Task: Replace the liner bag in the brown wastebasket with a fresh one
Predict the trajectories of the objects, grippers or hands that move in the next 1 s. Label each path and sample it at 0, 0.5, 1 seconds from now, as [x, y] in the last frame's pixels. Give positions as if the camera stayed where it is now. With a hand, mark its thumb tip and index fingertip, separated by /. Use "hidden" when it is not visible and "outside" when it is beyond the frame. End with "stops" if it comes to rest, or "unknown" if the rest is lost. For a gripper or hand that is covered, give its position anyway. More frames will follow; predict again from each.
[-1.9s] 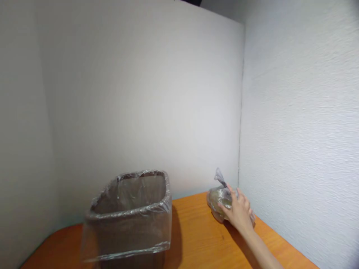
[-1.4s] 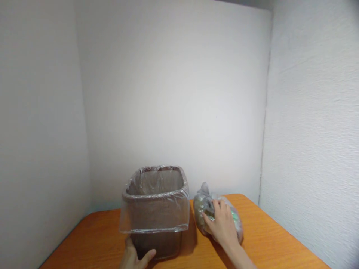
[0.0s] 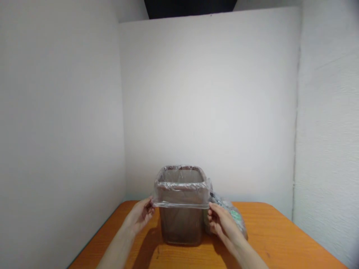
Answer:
empty translucent gray liner bag: [181, 188] [183, 177] [184, 170]
right hand: [208, 202]/[209, 211] [212, 171]/[213, 175] [203, 135]/[203, 136]

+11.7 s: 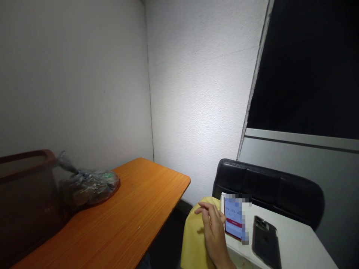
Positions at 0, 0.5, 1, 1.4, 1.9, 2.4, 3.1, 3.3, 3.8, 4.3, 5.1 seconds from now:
brown plastic wastebasket: [25, 205] [25, 205] [25, 205] outside [6, 221] [37, 209] [3, 206] stops
gray plastic bag filled with trash: [89, 188] [89, 188] [89, 188] [84, 187] [102, 175] [58, 112] [19, 183] [18, 181] [21, 181] [16, 186] outside

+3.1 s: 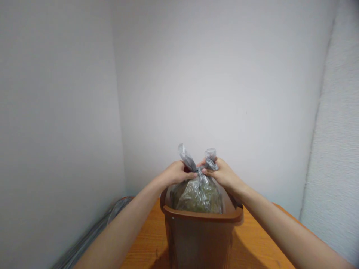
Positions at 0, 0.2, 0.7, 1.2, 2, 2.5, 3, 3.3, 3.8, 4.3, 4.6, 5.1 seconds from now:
left hand: [198, 176]/[197, 173] [197, 177]/[196, 177] [198, 171]/[196, 174] [194, 172]/[194, 175] [192, 169]/[192, 170] [189, 165]/[187, 170] [202, 176]/[198, 179] [201, 171]/[199, 175] [197, 171]/[192, 174] [193, 174]/[187, 172] [177, 171]/[169, 168] [168, 165]/[170, 161]
right hand: [201, 171]/[202, 167] [217, 164]/[211, 165] [206, 177]/[206, 176] [203, 177]/[200, 169] [208, 178]/[209, 180] [221, 175]/[222, 179] [216, 178]/[216, 182] [206, 181]/[209, 182] [215, 175]/[216, 179] [219, 172]/[220, 176] [229, 177]/[231, 182] [232, 175]/[229, 179]

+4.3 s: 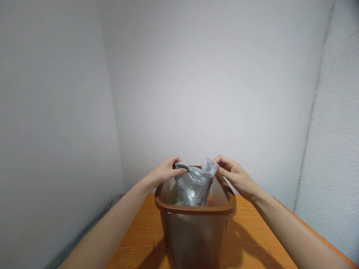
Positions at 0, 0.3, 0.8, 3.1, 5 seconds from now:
gray plastic bag filled with trash: [192, 191] [193, 193] [191, 190] hidden [197, 200]
left hand: [188, 169]/[182, 168] [171, 167]/[164, 164] [162, 161]/[164, 157] unknown
right hand: [214, 166]/[215, 171] [223, 171]/[226, 176] [225, 169]/[223, 172] unknown

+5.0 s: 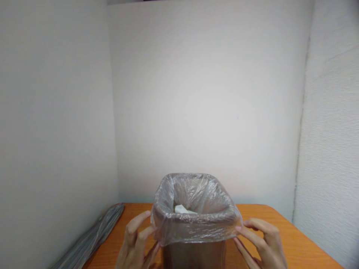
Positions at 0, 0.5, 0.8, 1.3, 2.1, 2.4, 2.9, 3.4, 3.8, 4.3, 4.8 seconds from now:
gray plastic bag filled with trash: [195, 209] [191, 199] [192, 199] [190, 199] [193, 195] [191, 199] [188, 192] [191, 199] [193, 206] [192, 201] [189, 200]
left hand: [154, 240]/[154, 232] [155, 172]/[155, 173] unknown
right hand: [244, 236]/[239, 232] [225, 179]/[224, 181] [221, 180]/[218, 186] [213, 177]/[217, 182] [233, 181]/[237, 191] [248, 194]/[239, 189] [227, 167]/[215, 165] [207, 162]/[213, 170] [194, 172]/[191, 178] [207, 176]/[205, 182] [201, 183]/[194, 179]

